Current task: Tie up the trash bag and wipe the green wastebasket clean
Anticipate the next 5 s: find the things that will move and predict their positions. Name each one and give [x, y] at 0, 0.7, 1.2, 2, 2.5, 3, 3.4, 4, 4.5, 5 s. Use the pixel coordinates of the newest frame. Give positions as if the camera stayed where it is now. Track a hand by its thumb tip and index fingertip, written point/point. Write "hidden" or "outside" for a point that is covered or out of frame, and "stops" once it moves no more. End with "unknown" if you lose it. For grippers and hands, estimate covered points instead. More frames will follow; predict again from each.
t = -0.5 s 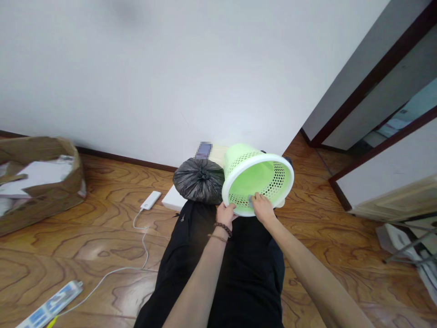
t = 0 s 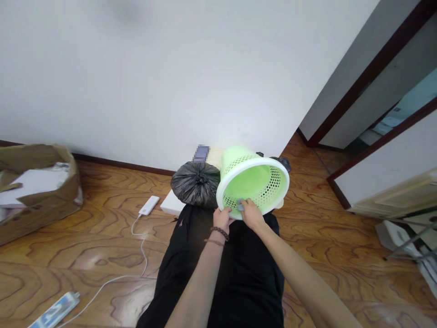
green wastebasket with white rim: [252, 183] [251, 180] [243, 157] [244, 162] [246, 167] [247, 173] [251, 171] [246, 176] [249, 176] [253, 176]
small grey wiping cloth: [240, 205] [246, 198] [250, 177] [252, 178] [252, 183] [250, 188] [254, 188] [245, 192] [252, 189] [255, 188]
left hand: [233, 210]/[231, 205] [233, 194]/[232, 195] [222, 168]/[215, 168] [235, 129]/[244, 116] [246, 137]/[245, 128] [246, 145]/[240, 147] [254, 138]/[257, 128] [237, 150]/[237, 148] [240, 153]/[239, 150] [244, 153]/[242, 149]
right hand: [243, 210]/[240, 204] [250, 202]/[247, 199] [254, 181]/[251, 176] [255, 183]/[251, 177] [257, 185]/[253, 184] [253, 190]/[251, 189] [259, 188]/[258, 186] [250, 196]/[246, 193] [256, 191]/[254, 191] [259, 191]/[257, 191]

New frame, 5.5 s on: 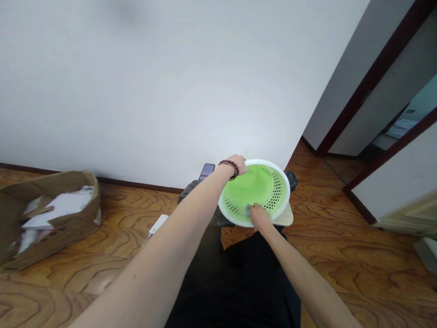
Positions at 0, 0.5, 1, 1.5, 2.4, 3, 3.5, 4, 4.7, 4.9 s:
small grey wiping cloth: [249, 210] [248, 209] [254, 200] [244, 211] [242, 211] [262, 204] [240, 212] [251, 211] [259, 206] [256, 206]
right hand: [255, 212]/[250, 209] [254, 212]/[250, 207] [257, 203]/[256, 198] [248, 217]/[246, 210] [245, 215]/[243, 211] [266, 205]/[264, 204] [242, 215]/[240, 212] [256, 213]/[253, 213] [263, 211]/[261, 210] [254, 211]/[253, 207]

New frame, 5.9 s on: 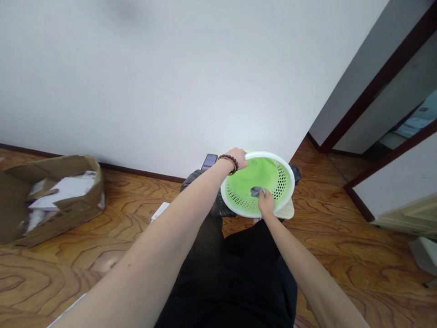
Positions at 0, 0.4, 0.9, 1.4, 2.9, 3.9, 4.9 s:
small grey wiping cloth: [257, 191] [251, 196] [256, 205] [258, 185] [261, 192] [263, 198] [244, 202]
left hand: [245, 164]/[244, 160] [248, 165]/[247, 161] [249, 165]/[249, 161] [255, 169]/[256, 164] [248, 165]/[248, 162] [251, 165]/[249, 162] [253, 167]/[253, 163]
right hand: [262, 190]/[259, 190] [257, 199]/[251, 196] [255, 206]/[257, 204] [257, 186]/[257, 188] [269, 195]/[265, 192] [267, 200]/[264, 199] [249, 208]/[244, 203]

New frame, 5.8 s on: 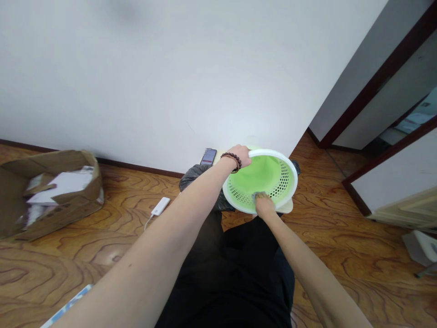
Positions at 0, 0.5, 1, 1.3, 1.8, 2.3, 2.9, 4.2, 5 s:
small grey wiping cloth: [257, 196] [262, 195] [259, 195] [246, 200] [264, 191] [250, 199] [247, 202] [275, 169] [274, 181]
left hand: [249, 161]/[249, 157] [249, 161]/[250, 157] [250, 160]/[250, 157] [253, 163]/[254, 158] [246, 161]/[248, 156] [235, 174]/[235, 168] [234, 188]/[233, 179] [234, 187]/[232, 186] [238, 201]/[234, 195]
right hand: [259, 201]/[255, 196] [261, 200]/[258, 196] [263, 199]/[260, 195] [252, 206]/[243, 197] [268, 195]/[265, 189] [251, 205]/[248, 196] [249, 209]/[242, 203] [278, 176]/[274, 169] [277, 186]/[274, 180]

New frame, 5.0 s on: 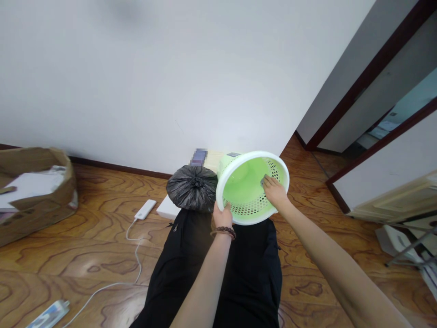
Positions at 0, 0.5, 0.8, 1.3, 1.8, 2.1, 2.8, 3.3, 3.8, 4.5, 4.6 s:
small grey wiping cloth: [264, 181] [239, 204] [259, 192] [256, 194] [241, 203] [263, 187] [243, 205] [264, 178] [241, 205] [262, 186] [261, 188]
right hand: [266, 187]/[263, 181] [245, 213]/[236, 203] [263, 199]/[257, 195] [258, 204]/[254, 195] [247, 213]/[238, 207] [266, 196]/[261, 190] [249, 211]/[243, 204] [266, 188]/[261, 180] [242, 217]/[235, 208] [264, 195]/[260, 189] [264, 196]/[260, 190]

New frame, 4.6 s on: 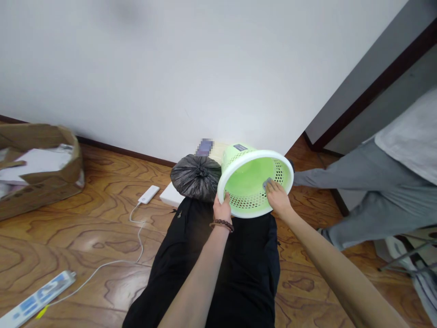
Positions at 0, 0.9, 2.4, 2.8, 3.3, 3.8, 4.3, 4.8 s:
small grey wiping cloth: [267, 184] [267, 179] [245, 197] [243, 198] [263, 189] [240, 198] [256, 188] [257, 198]
right hand: [270, 192]/[266, 185] [268, 190]/[264, 183] [250, 207]/[242, 199] [247, 205]/[241, 199] [265, 195]/[261, 190] [244, 208]/[235, 200] [263, 190]/[258, 186] [261, 194]/[259, 192]

